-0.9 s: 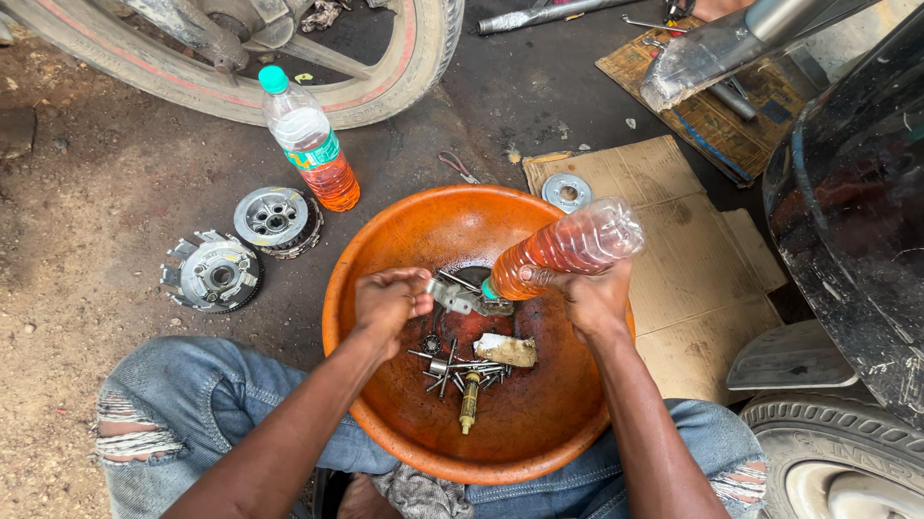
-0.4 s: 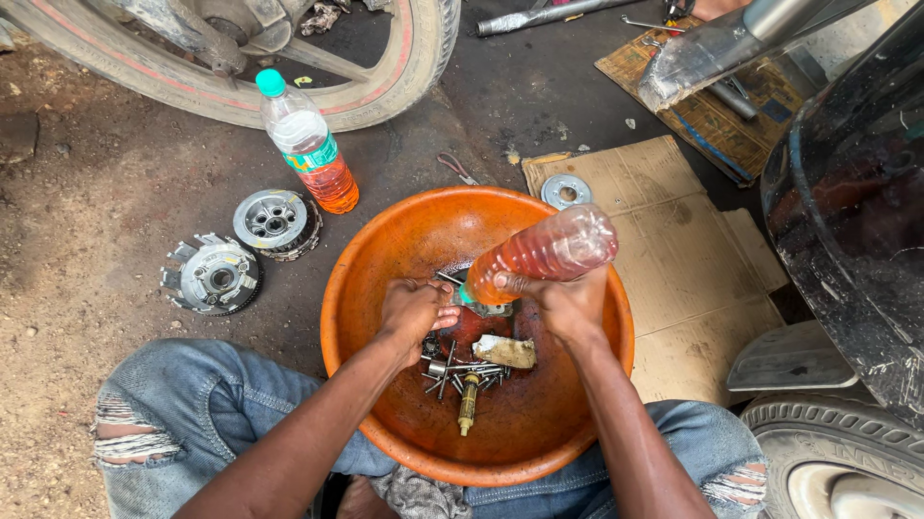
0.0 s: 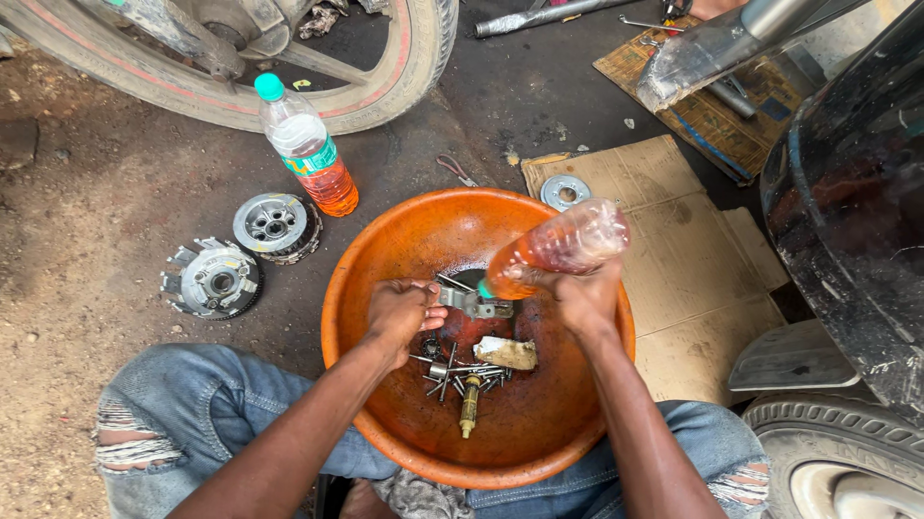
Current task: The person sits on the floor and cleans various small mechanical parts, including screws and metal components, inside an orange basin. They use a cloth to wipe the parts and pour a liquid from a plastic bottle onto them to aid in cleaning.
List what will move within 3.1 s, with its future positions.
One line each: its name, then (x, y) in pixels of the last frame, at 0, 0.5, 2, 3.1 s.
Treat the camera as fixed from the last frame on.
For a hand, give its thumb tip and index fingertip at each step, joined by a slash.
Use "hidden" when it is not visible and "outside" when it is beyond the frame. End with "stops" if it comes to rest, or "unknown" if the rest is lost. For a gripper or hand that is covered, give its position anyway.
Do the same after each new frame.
unlabeled plastic bottle of orange liquid with teal cap: (556, 251) (552, 253) (538, 235) (435, 165)
curved gray metal bracket: (471, 303) (468, 300) (454, 299) (442, 287)
left hand: (434, 284)/(436, 291) (430, 283)/(431, 290) (392, 294)/(404, 279) (393, 273)/(397, 275)
right hand: (528, 270)/(554, 236) (515, 276)/(536, 248) (556, 200)/(535, 218) (471, 147)/(436, 165)

